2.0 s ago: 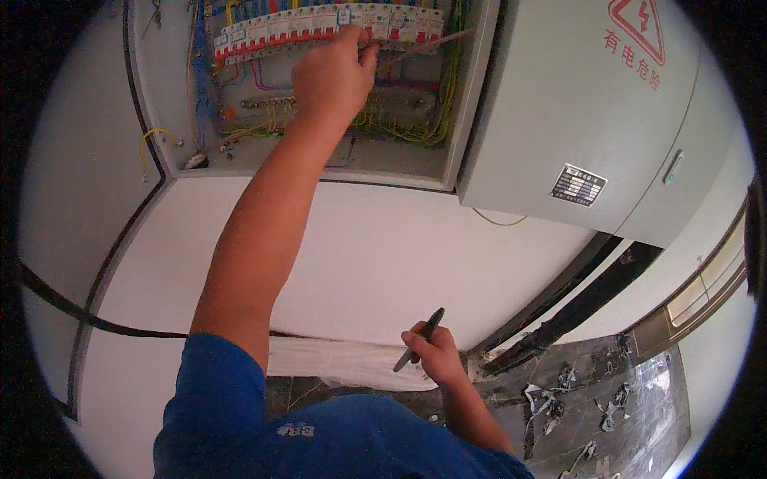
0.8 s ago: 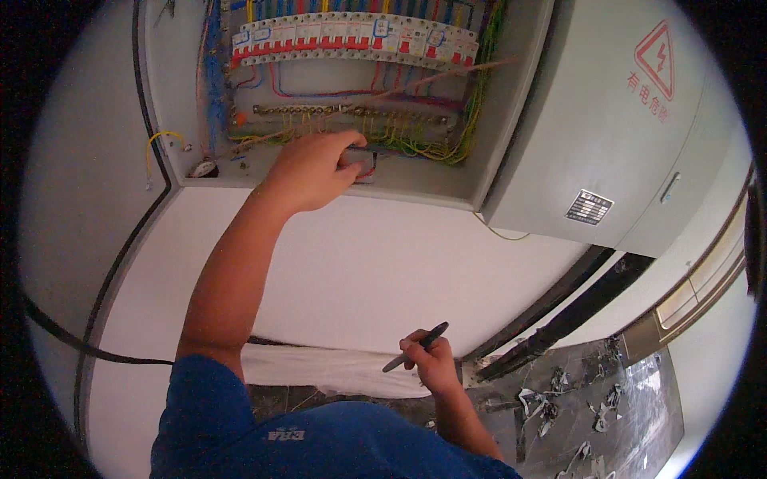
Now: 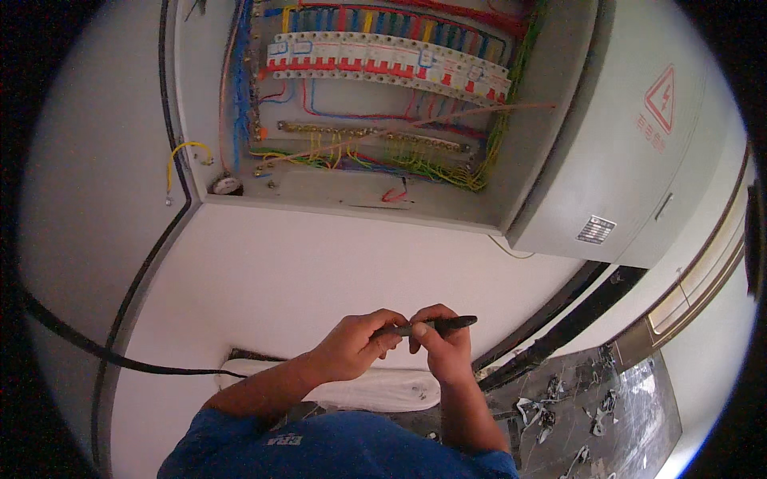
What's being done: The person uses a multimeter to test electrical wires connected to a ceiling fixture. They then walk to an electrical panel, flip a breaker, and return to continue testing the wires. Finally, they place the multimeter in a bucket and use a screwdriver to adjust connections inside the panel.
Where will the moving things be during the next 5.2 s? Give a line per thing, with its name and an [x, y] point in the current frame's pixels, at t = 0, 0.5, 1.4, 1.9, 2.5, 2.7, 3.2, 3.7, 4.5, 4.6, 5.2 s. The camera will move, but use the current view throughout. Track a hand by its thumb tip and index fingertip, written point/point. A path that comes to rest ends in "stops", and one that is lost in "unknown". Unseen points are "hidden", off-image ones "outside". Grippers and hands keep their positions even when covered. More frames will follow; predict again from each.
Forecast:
gray marker pen: [417, 328] [402, 320] [394, 361] [408, 319] [428, 353] [440, 363] [570, 364] [500, 262] [466, 140] [465, 136] [464, 129]
black marker cap: [458, 322] [411, 291] [382, 302] [363, 309] [380, 347] [393, 357] [339, 318] [314, 243] [356, 197] stops
left hand: [395, 337]/[402, 325] [355, 311]/[358, 285] [384, 349]/[415, 328] [366, 286]/[378, 256] [395, 356]/[385, 342] [399, 368]/[384, 353] [368, 331]/[353, 323] [347, 236]/[335, 232] [365, 193]/[361, 179] stops
right hand: [416, 325]/[415, 321] [383, 315]/[383, 316] [377, 373]/[384, 365] [417, 335]/[417, 317] [398, 347]/[398, 345] [417, 357]/[414, 355] [611, 357]/[585, 365] [493, 272]/[503, 264] [458, 146]/[467, 130] [457, 143]/[467, 127] [455, 133]/[464, 116]

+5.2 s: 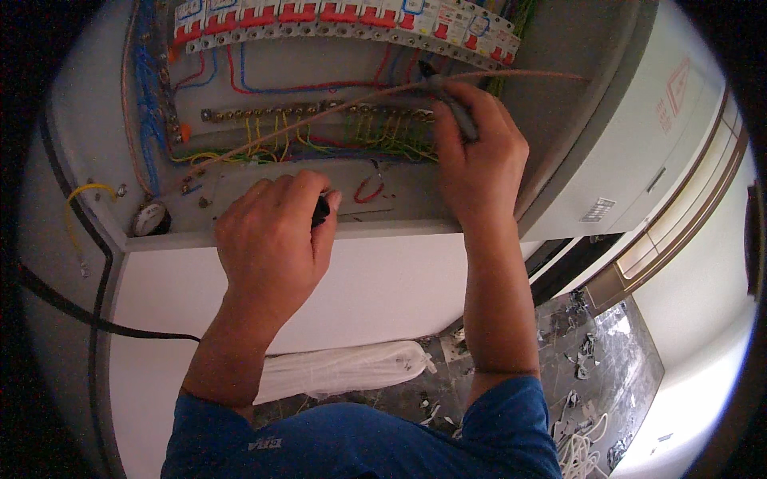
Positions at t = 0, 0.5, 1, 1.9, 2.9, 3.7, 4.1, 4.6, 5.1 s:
gray marker pen: [453, 103] [447, 96] [446, 100] [474, 112] [447, 99] [439, 134] [428, 129] [428, 123] [426, 121]
long pinkish wire: [342, 105] [342, 105] [342, 105] [342, 105] [326, 151] stops
left hand: [331, 199]/[320, 188] [333, 199]/[319, 197] [336, 200]/[319, 200] [339, 204]/[331, 191] [388, 165]/[390, 148] [395, 186]/[394, 181] [400, 189]/[396, 184] stops
right hand: [441, 107]/[453, 85] [439, 102]/[448, 82] [433, 112]/[444, 88] [467, 113]/[476, 101] [443, 100]/[451, 87] [437, 146]/[439, 122] [427, 143]/[426, 116] [428, 139]/[426, 112] [431, 135]/[428, 111]

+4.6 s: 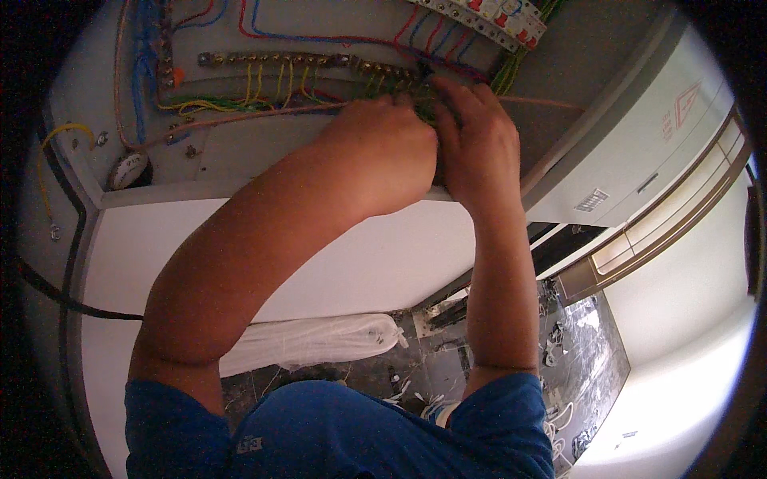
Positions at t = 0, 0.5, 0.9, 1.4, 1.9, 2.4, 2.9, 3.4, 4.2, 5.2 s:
gray marker pen: [441, 92] [440, 90] [441, 92] [438, 91] [440, 91] [441, 94] [442, 94] [446, 94] [444, 97] [474, 117]
left hand: [406, 160]/[397, 153] [407, 160]/[396, 153] [409, 159]/[398, 151] [403, 161]/[395, 153] [402, 158]/[399, 150] [400, 163]/[394, 155] [405, 159]/[393, 151] [400, 162]/[396, 155] [406, 159]/[398, 149] [409, 150]/[400, 130]
right hand: [439, 108]/[440, 81] [443, 104]/[443, 80] [445, 107]/[443, 82] [444, 107]/[444, 82] [443, 104]/[443, 80] [444, 106]/[443, 82] [447, 106]/[445, 84] [450, 107]/[450, 81] [446, 105]/[446, 81] [480, 130]/[484, 116]

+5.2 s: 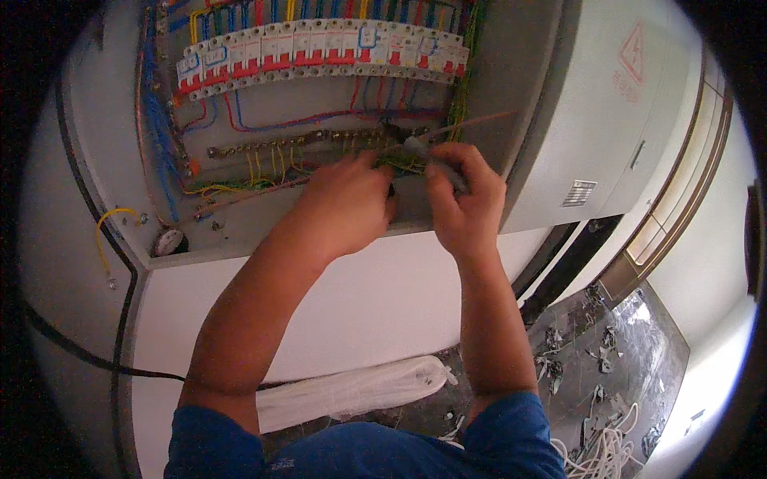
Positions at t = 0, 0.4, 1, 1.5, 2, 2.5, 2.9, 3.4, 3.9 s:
gray marker pen: [428, 156] [485, 239] [514, 342] [496, 403] [474, 405] [476, 414] [469, 420] stops
black marker cap: [389, 190] [387, 181] [348, 172] [348, 172] [349, 172] [349, 172] [346, 170] [346, 157] [340, 153]
long pinkish wire: [324, 174] [342, 169] [331, 155] [332, 153] [332, 150] [336, 148] [334, 146] [334, 145] hidden
left hand: [388, 197]/[379, 182] [399, 187]/[383, 176] [365, 179]/[351, 174] [361, 179]/[345, 173] [363, 179]/[345, 175] [361, 181]/[344, 173] [358, 180]/[343, 170] [363, 163]/[350, 147] [370, 163]/[337, 152]
right hand: [435, 165]/[437, 152] [488, 251]/[493, 241] [519, 336]/[521, 325] [492, 399]/[489, 401] [466, 405]/[471, 403] [466, 413]/[469, 412] [462, 416]/[463, 417] stops

